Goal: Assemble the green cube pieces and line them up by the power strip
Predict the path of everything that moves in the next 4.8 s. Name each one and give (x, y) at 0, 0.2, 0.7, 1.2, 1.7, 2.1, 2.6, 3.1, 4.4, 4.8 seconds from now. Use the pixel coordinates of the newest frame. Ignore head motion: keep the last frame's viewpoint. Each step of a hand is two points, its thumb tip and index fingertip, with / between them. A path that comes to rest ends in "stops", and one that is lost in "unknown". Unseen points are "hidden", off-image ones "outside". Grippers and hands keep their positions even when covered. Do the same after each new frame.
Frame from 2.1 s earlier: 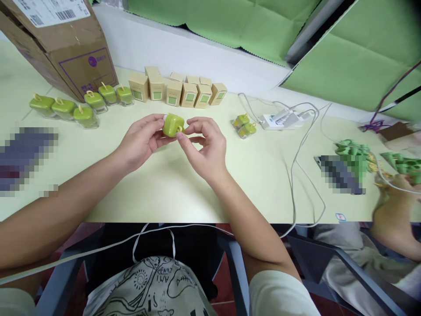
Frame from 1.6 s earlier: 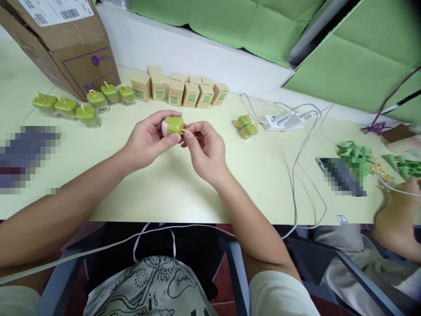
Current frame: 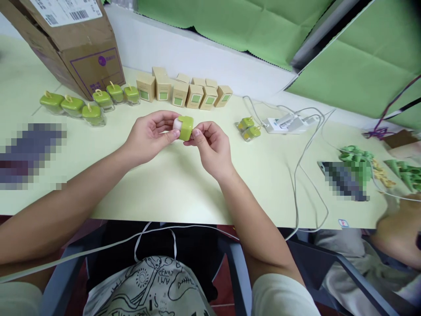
green cube cap with yellow loop and white insert: (185, 128) (187, 127) (189, 127) (186, 126) (204, 119) (216, 119) (210, 122) (210, 125) (191, 155) (192, 150)
clear plastic cube base: hidden hidden hidden hidden (203, 130) (203, 130) (203, 130) (203, 130) (188, 162) (184, 156)
left hand: (188, 137)/(181, 122) (189, 135)/(178, 121) (180, 136)/(179, 120) (180, 135)/(180, 125) (167, 116)/(158, 117) (156, 131)/(163, 116) (162, 131)/(167, 120) (163, 132)/(169, 121) (192, 171)/(194, 145) (190, 167)/(189, 149)
right hand: (193, 128)/(193, 134) (195, 127)/(195, 133) (196, 125)/(196, 132) (192, 130)/(193, 135) (211, 116)/(214, 124) (224, 116)/(224, 120) (217, 119)/(217, 120) (217, 122)/(217, 124) (194, 148)/(196, 150) (195, 144)/(200, 145)

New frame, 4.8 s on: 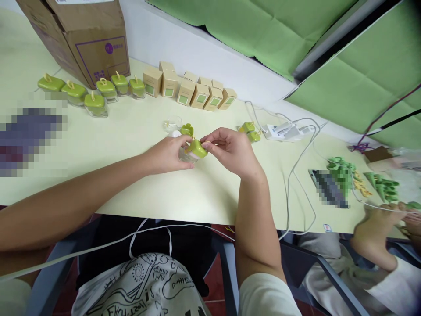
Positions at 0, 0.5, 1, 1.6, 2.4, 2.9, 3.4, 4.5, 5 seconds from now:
green cube cap with yellow loop and white insert: (197, 149) (191, 154) (188, 149) (232, 129) (255, 146) stops
clear plastic cube base: (188, 154) (184, 155) (181, 150) (225, 134) (251, 150) (251, 148) (254, 150) stops
small yellow loop: (193, 138) (193, 138) (193, 138) (193, 138) (193, 138) (193, 138) hidden hidden (206, 132)
left hand: (192, 166)/(192, 147) (194, 168)/(193, 151) (193, 161)/(192, 142) (187, 143)/(188, 124) (184, 141)/(183, 135) (167, 133)/(175, 121) (168, 128)/(176, 118) (177, 136)/(188, 117) (180, 141)/(188, 126)
right hand: (201, 143)/(205, 145) (194, 149)/(196, 151) (185, 148)/(193, 144) (233, 128)/(233, 127) (258, 142)/(259, 140) (254, 151)/(264, 140) (189, 139)/(186, 130) (192, 138)/(192, 139) (202, 127)/(211, 131)

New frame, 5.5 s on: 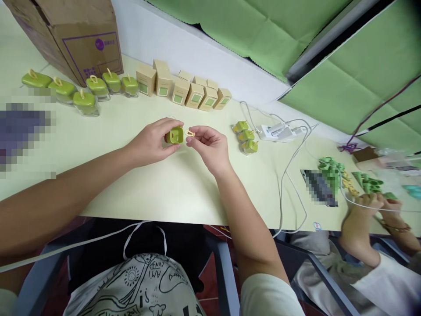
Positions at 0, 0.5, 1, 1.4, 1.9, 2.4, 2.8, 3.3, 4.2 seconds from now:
green cube cap: (174, 136) (177, 142) (177, 147) (178, 148) (181, 148) (180, 139) (184, 143) (183, 145) (186, 148)
small yellow loop: (191, 134) (184, 142) (182, 143) (181, 144) (184, 144) (180, 137) hidden hidden hidden
left hand: (178, 145)/(185, 129) (178, 148)/(188, 137) (176, 150)/(191, 140) (175, 149)/(191, 139) (175, 149)/(193, 141) (178, 145)/(189, 130) (179, 148)/(192, 135) (180, 149)/(193, 138) (184, 152)/(196, 139)
right hand: (183, 139)/(187, 131) (181, 143)/(180, 141) (179, 147)/(181, 142) (175, 148)/(178, 142) (180, 148)/(179, 145) (181, 137)/(183, 133) (180, 139)/(179, 135) (177, 139)/(178, 141) (175, 147)/(179, 142)

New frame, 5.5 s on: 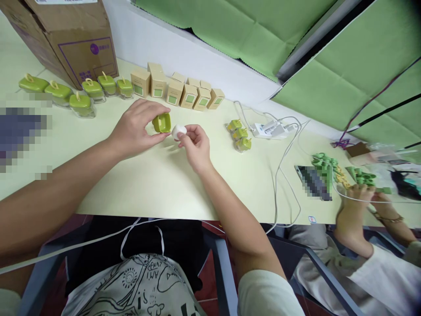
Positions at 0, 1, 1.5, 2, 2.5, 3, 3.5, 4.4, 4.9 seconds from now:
green cube cap: (162, 123) (166, 131) (167, 132) (168, 132) (169, 130) (173, 131) stops
small yellow loop: hidden hidden hidden (158, 135) (159, 130) (162, 130) stops
left hand: (168, 130)/(169, 113) (172, 140)/(179, 124) (171, 138)/(180, 123) (172, 142)/(179, 126) (177, 144)/(178, 123) (180, 136)/(176, 125) (181, 135)/(177, 125) (185, 136)/(177, 128) (186, 133)/(181, 124)
right hand: (173, 129)/(182, 131) (178, 130)/(183, 129) (176, 131)/(179, 125) (175, 131)/(177, 127) (176, 131)/(178, 128) (176, 130)/(176, 128) (175, 132)/(173, 131) (173, 136)/(170, 132) (174, 133)/(171, 124)

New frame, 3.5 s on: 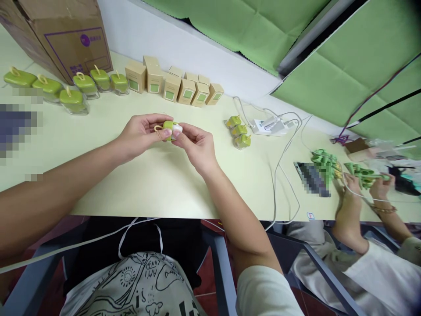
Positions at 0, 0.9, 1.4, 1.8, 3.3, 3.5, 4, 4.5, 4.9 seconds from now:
green cube cap: (168, 130) (169, 131) (170, 129) (169, 130) (170, 127) (171, 127) (175, 131) (179, 134) (180, 134)
left hand: (178, 133)/(174, 122) (182, 133)/(173, 125) (182, 130)/(178, 121) (182, 131)/(176, 122) (179, 138)/(179, 121) (181, 137)/(180, 130) (180, 132)/(179, 121) (175, 136)/(171, 116) (175, 123)/(168, 120)
right hand: (171, 129)/(170, 128) (169, 133)/(167, 129) (171, 130)/(168, 121) (172, 130)/(166, 122) (175, 142)/(170, 124) (177, 143)/(172, 124) (176, 141)/(172, 126) (177, 140)/(174, 125) (180, 139)/(176, 124)

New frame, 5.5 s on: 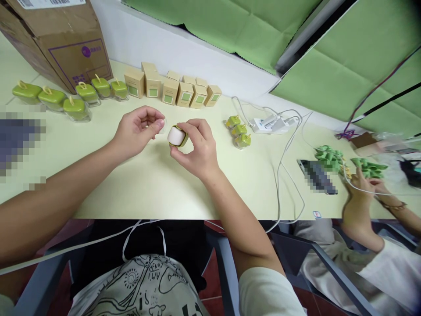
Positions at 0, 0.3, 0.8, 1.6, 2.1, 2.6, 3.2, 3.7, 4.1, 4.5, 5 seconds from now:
green cube cap: (179, 136) (179, 136) (180, 138) (191, 133) (188, 133) (181, 131) (177, 132) (172, 130) (174, 130) (207, 122) (247, 153)
small yellow loop: hidden hidden hidden hidden hidden (191, 132) (184, 126) (181, 124) (182, 127) (214, 118) hidden
white round insert: (176, 136) (176, 137) (177, 138) (186, 130) (181, 132) (174, 132) hidden hidden hidden hidden hidden
clear plastic cube base: hidden hidden hidden (158, 125) (159, 129) (164, 137) (166, 136) (164, 133) (164, 132) (202, 128) (243, 158)
left hand: (171, 127)/(163, 122) (180, 137)/(170, 131) (180, 137)/(171, 129) (155, 115)/(144, 108) (162, 139)/(162, 124) (170, 148)/(172, 134) (178, 148)/(175, 131) (177, 146)/(172, 126) (172, 144)/(171, 124) (170, 144)/(170, 133) (172, 149)/(174, 143)
right hand: (177, 142)/(174, 127) (176, 143)/(174, 128) (175, 146)/(171, 129) (175, 137)/(183, 121) (174, 128)/(186, 130) (170, 142)/(179, 124) (170, 140)/(178, 125) (177, 128)/(177, 124) (176, 129)/(175, 127) (210, 117)/(210, 123) (249, 155)/(249, 156)

